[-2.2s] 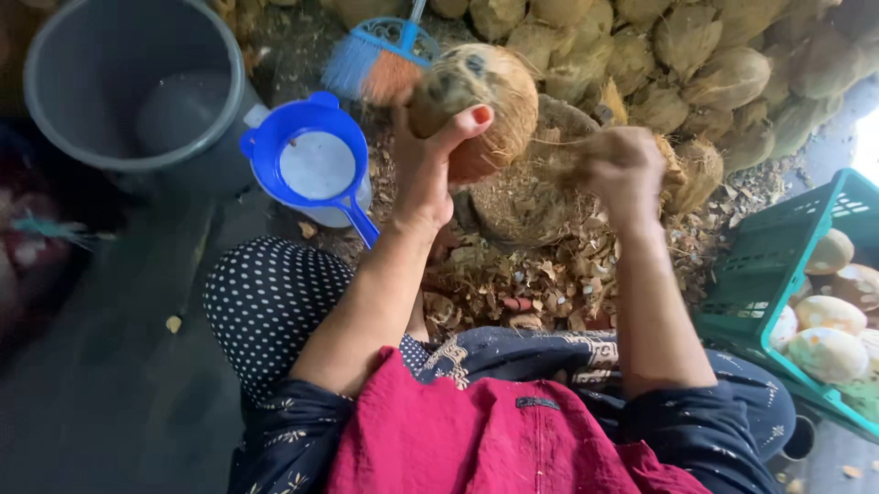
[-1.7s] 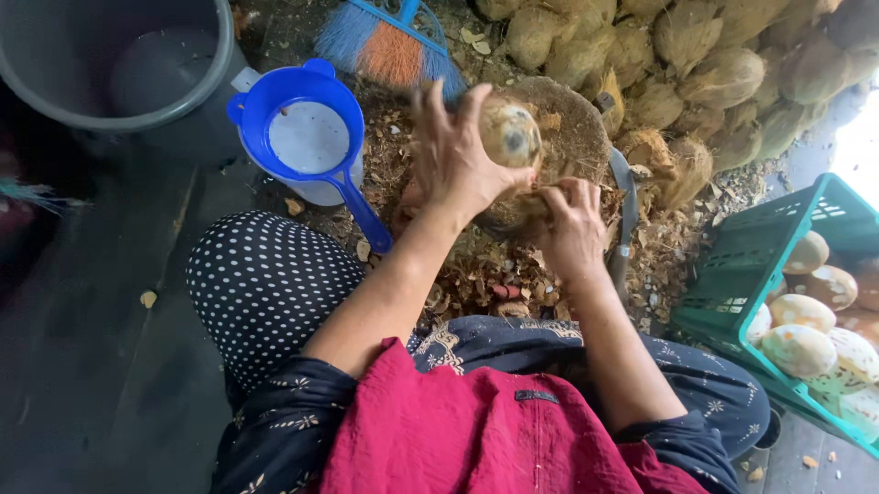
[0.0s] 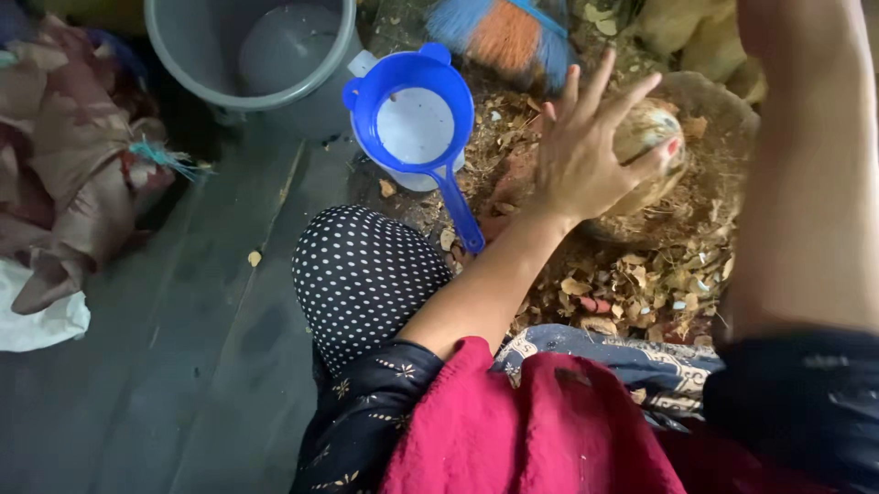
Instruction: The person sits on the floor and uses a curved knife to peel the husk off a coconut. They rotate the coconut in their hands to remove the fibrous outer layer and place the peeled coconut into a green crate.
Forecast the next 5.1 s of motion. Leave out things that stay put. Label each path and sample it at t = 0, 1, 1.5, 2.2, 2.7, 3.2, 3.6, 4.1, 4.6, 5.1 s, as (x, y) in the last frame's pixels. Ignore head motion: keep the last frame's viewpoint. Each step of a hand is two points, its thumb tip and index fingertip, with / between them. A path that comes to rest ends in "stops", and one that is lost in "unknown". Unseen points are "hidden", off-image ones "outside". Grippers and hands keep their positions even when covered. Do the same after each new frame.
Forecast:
brown dehusked coconut: (643, 148) (633, 137) (629, 149) (616, 78) (687, 130) (666, 138) (666, 146) (682, 142) (678, 140) (685, 145)
curved knife: hidden (741, 230) (782, 209) (669, 218) (697, 211) (737, 215) (818, 196) outside outside (846, 199)
left hand: (674, 154)/(654, 76) (656, 127)/(643, 75) (633, 203)/(643, 92) (630, 85)/(568, 0) (689, 197)/(694, 66) (657, 203)/(680, 77) (643, 214)/(688, 86) (668, 216)/(707, 85) (657, 208)/(700, 85) (670, 214)/(708, 85)
right hand: (694, 28)/(698, 16) (687, 274)/(719, 280) (709, 281)/(716, 239) (612, 288)/(621, 258) (640, 273)/(649, 251) (658, 290)/(677, 259) (685, 308)/(757, 248) (708, 296)/(746, 278) (744, 288)/(761, 286) (762, 301)/(732, 241)

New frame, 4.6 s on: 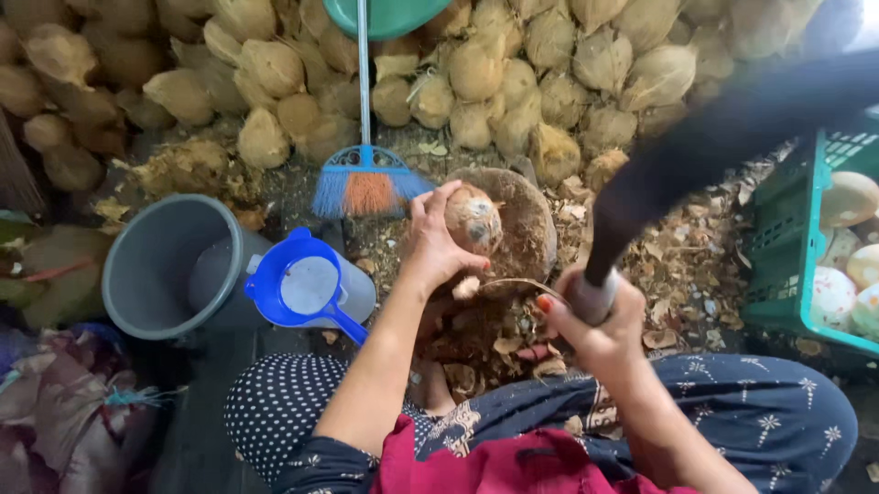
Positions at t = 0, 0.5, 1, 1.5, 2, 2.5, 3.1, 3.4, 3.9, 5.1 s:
brown dehusked coconut: (470, 221) (471, 223) (459, 237) (461, 235) (454, 228) (469, 223) (475, 215) stops
curved knife: (639, 199) (533, 222) (551, 215) (555, 199) (574, 210) (571, 205) (510, 235) (624, 198) (524, 252) (654, 206)
left hand: (488, 268)/(459, 186) (494, 269)/(459, 185) (506, 287)/(492, 230) (484, 250)/(490, 220) (484, 232)/(432, 193) (497, 271)/(455, 182) (495, 261)/(471, 184) (496, 263)/(470, 186) (499, 258)/(470, 186) (501, 255)/(467, 187)
right hand: (530, 302)/(543, 295) (536, 307)/(514, 273) (581, 267)/(522, 232) (528, 294)/(532, 253) (558, 308)/(569, 268) (533, 326)/(548, 291) (516, 318)/(521, 304) (512, 298)/(526, 298) (502, 311)/(509, 309) (509, 302)/(529, 305)

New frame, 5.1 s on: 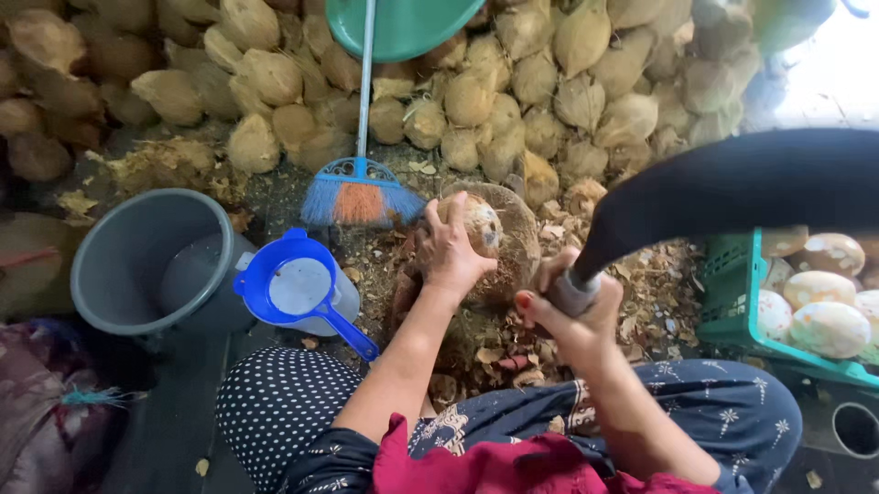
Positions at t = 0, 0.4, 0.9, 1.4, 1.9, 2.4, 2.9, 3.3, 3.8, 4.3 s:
curved knife: (639, 213) (612, 181) (621, 213) (546, 238) (515, 257) (518, 252) (524, 232) (513, 253) (520, 252) (519, 265)
left hand: (491, 263)/(464, 198) (491, 261)/(462, 196) (492, 262)/(465, 197) (497, 267)/(466, 204) (493, 270)/(466, 197) (495, 266)/(481, 203) (500, 269)/(479, 205) (500, 271)/(481, 206) (496, 268)/(484, 206) (495, 270)/(474, 205)
right hand: (510, 295)/(527, 299) (512, 293)/(529, 293) (503, 291)/(517, 303) (494, 298)/(513, 301) (499, 320)/(511, 315) (519, 323)/(522, 311) (513, 316)/(519, 304) (508, 320)/(513, 310) (506, 316)/(516, 309) (511, 319)/(519, 314)

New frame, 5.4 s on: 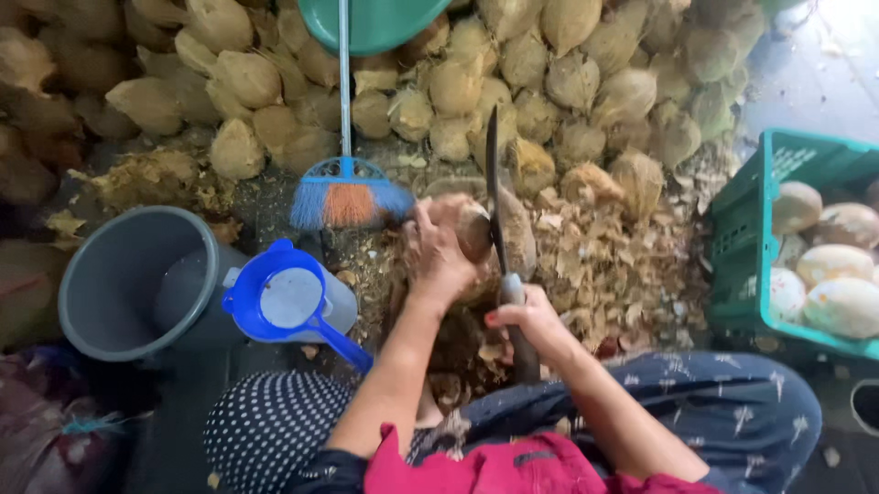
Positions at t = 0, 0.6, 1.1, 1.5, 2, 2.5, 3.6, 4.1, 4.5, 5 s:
curved knife: (499, 244) (498, 236) (499, 243) (534, 232) (530, 225) (524, 223) (521, 245) (515, 236) (496, 240) (496, 242)
left hand: (484, 264)/(460, 197) (481, 267)/(457, 198) (481, 266)/(458, 199) (481, 264)/(456, 198) (481, 266)/(455, 199) (477, 266)/(452, 201) (485, 268)/(444, 190) stops
right hand: (485, 315)/(499, 315) (492, 311)/(499, 307) (487, 314)/(498, 311) (501, 304)/(509, 298) (498, 310)/(510, 307) (504, 316)/(514, 306) (503, 307)/(515, 300) (501, 311)/(511, 305) (490, 322)/(502, 320) (488, 310)/(497, 307)

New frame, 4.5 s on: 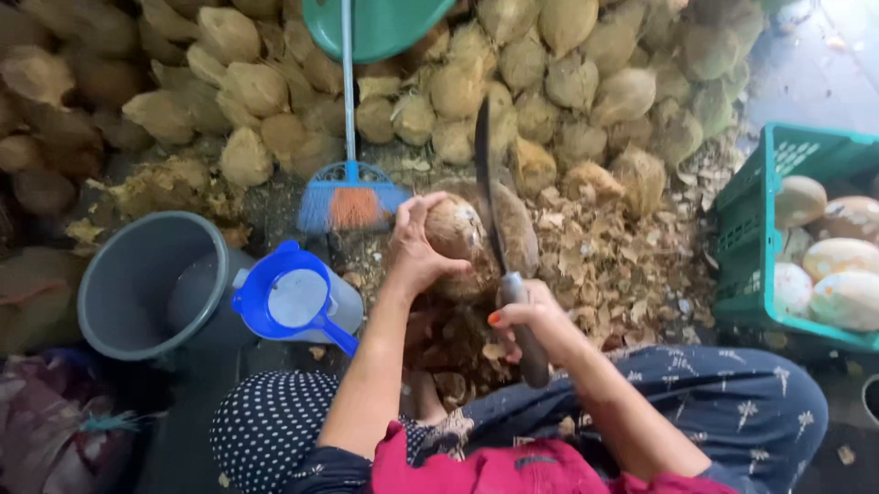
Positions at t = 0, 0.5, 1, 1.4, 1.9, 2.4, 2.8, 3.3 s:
curved knife: (496, 244) (497, 247) (493, 247) (512, 253) (494, 247) (528, 242) (496, 239) (502, 251)
right hand: (491, 324)/(503, 322) (491, 314)/(500, 310) (489, 314)/(500, 317) (489, 316)/(500, 317) (484, 313)/(498, 319) (499, 306)/(513, 302) (489, 317)/(503, 309) (492, 315)/(501, 306)

